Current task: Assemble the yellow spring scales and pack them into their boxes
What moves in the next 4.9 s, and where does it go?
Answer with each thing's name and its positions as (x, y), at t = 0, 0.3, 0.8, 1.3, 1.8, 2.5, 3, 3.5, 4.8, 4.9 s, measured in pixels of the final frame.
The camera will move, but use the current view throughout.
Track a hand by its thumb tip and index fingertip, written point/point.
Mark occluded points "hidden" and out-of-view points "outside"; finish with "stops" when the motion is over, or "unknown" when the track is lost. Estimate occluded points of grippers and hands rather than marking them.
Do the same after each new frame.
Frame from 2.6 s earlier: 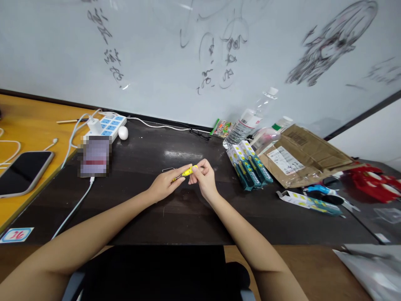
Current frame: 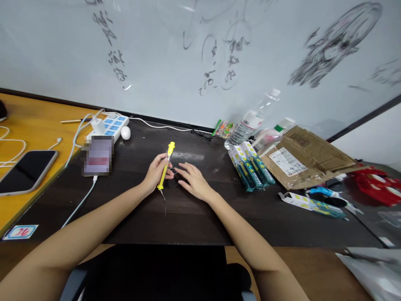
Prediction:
yellow spring scale: (166, 166) (166, 167) (173, 175) (170, 173) (174, 175) (179, 177) (180, 177) (178, 176) (171, 185) (171, 187)
U-shaped metal wire handle: (173, 174) (177, 174) (188, 177) (186, 172) (183, 176) (191, 179) stops
left hand: (181, 154)/(182, 151) (181, 155)/(182, 152) (192, 164)/(192, 162) (193, 168)/(189, 164) (194, 172)/(192, 166) (195, 170)/(198, 167) (196, 172)/(199, 167) (194, 171)/(197, 166) (194, 175)/(195, 172) (195, 177)/(196, 174)
right hand: (194, 175)/(189, 165) (195, 175)/(192, 170) (205, 178)/(204, 179) (200, 174)/(202, 174) (198, 170)/(200, 171) (204, 165)/(199, 161) (202, 165)/(198, 164) (202, 166)/(199, 162) (202, 169)/(203, 171) (202, 169)/(203, 171)

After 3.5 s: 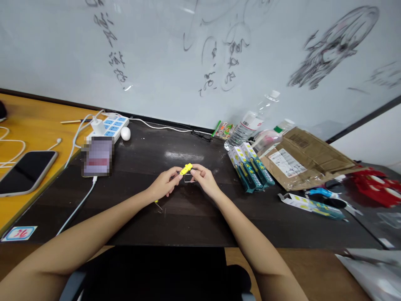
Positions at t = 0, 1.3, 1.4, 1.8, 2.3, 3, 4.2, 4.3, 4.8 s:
yellow spring scale: (178, 177) (171, 186) (172, 188) (169, 192) (168, 191) (169, 190) stops
U-shaped metal wire handle: (189, 178) (190, 177) (190, 178) (190, 179) (190, 171) (190, 168) (189, 170) (189, 170) (188, 166)
left hand: (194, 172)/(197, 167) (194, 176)/(195, 173) (195, 178)/(196, 175) (196, 177)/(194, 178) (195, 168)/(191, 173) (193, 166)/(194, 176) (193, 166)/(195, 177) (194, 166)/(194, 176) (192, 164)/(191, 174)
right hand: (203, 167)/(200, 163) (202, 170)/(203, 172) (202, 170)/(203, 172) (201, 172)/(200, 174) (194, 172)/(198, 169) (196, 173)/(196, 179) (197, 174)/(198, 182) (198, 174)/(199, 182) (194, 171)/(193, 178)

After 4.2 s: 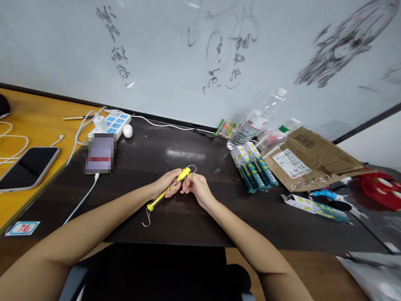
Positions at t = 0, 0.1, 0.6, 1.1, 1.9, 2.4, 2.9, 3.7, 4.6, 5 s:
yellow spring scale: (170, 187) (170, 187) (169, 186) (171, 190) (177, 182) (179, 182) (178, 187) (177, 185) (181, 195) (180, 189)
U-shaped metal wire handle: (191, 169) (191, 169) (190, 165) (189, 168) (196, 169) (200, 172) (201, 176) (199, 181) (204, 201) (202, 197)
left hand: (195, 164)/(196, 175) (196, 164)/(196, 175) (194, 162)/(193, 172) (196, 167)/(199, 177) (199, 174)/(201, 171) (199, 177)/(201, 173) (199, 177)/(201, 184) (197, 181)/(197, 184) (199, 194)/(198, 199) (198, 191)/(199, 188)
right hand: (199, 172)/(200, 180) (199, 172)/(200, 181) (196, 170)/(195, 177) (203, 166)/(199, 166) (205, 170)/(201, 165) (205, 173)/(202, 167) (205, 177)/(202, 171) (204, 180)/(201, 175) (211, 194)/(201, 189) (211, 191)/(203, 180)

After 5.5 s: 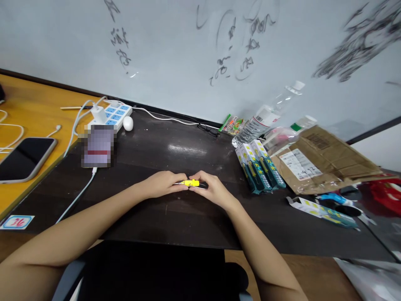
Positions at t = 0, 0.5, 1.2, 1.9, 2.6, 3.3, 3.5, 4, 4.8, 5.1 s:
yellow spring scale: (178, 183) (176, 185) (175, 186) (175, 188) (174, 187) (184, 171) (189, 169) (199, 168) (202, 178) (203, 178)
U-shaped metal wire handle: (202, 186) (199, 188) (198, 191) (198, 192) (198, 189) (214, 173) (219, 167) (228, 162) (223, 164) (224, 164)
left hand: (199, 183)/(197, 181) (197, 185)/(195, 183) (195, 186)/(192, 190) (195, 187)/(191, 193) (194, 186)/(190, 191) (185, 151)/(193, 160) (187, 155)/(196, 161) (195, 171)/(190, 178) (207, 190)/(200, 195) (209, 192)/(201, 195)
right hand: (203, 184)/(202, 176) (201, 186)/(202, 180) (199, 190)/(200, 183) (199, 191)/(199, 186) (201, 188)/(198, 182) (217, 168)/(213, 165) (224, 162)/(220, 159) (232, 157)/(228, 154) (226, 160)/(232, 158) (227, 163)/(231, 155)

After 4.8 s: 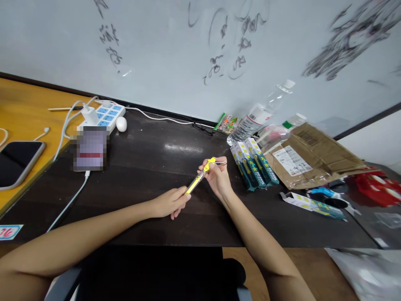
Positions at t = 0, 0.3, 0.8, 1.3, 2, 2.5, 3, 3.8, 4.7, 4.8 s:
yellow spring scale: (199, 178) (199, 178) (191, 178) (190, 177) (187, 176) (189, 174) (190, 173) (193, 173) (206, 175) (206, 175)
U-shaped metal wire handle: (219, 163) (220, 163) (214, 156) (211, 158) (208, 156) (212, 164) (215, 166) (211, 169) (216, 167) (215, 167)
left hand: (204, 190)/(197, 195) (205, 192)/(198, 195) (200, 177)/(195, 188) (196, 172)/(199, 183) (193, 170)/(197, 183) (198, 177)/(195, 176) (197, 177)/(197, 175) (198, 177)/(201, 172) (206, 191)/(208, 182) (205, 192)/(208, 182)
right hand: (222, 160)/(228, 157) (223, 162)/(227, 154) (223, 158)/(222, 156) (227, 156)/(226, 160) (219, 162)/(221, 159) (217, 163)/(218, 155) (217, 164)/(219, 155) (222, 161)/(213, 157) (236, 153)/(231, 153) (235, 153)/(230, 154)

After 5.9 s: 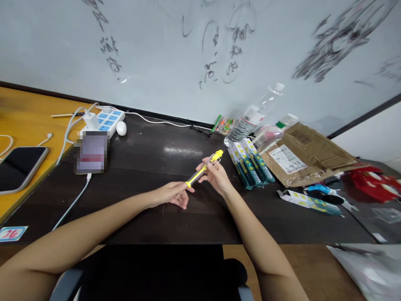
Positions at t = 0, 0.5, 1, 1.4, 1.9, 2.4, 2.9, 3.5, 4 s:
yellow spring scale: (205, 168) (205, 168) (204, 169) (208, 167) (210, 167) (207, 176) (204, 175) (209, 175) (198, 175)
U-shaped metal wire handle: (212, 164) (212, 164) (216, 167) (217, 161) (216, 160) (210, 162) (207, 164) (213, 163) (202, 165)
left hand: (201, 178)/(203, 186) (201, 179)/(201, 189) (200, 182)/(195, 186) (199, 182)/(203, 181) (201, 192)/(200, 191) (204, 217)/(201, 217) (203, 212)/(200, 214) (204, 216)/(199, 218) (203, 188)/(199, 182)
right hand: (219, 160)/(216, 157) (218, 161)/(214, 155) (218, 162)/(216, 160) (223, 156)/(221, 152) (227, 153)/(222, 150) (226, 152)/(218, 155) (223, 153)/(215, 157) (228, 152)/(221, 155) (219, 156)/(209, 158)

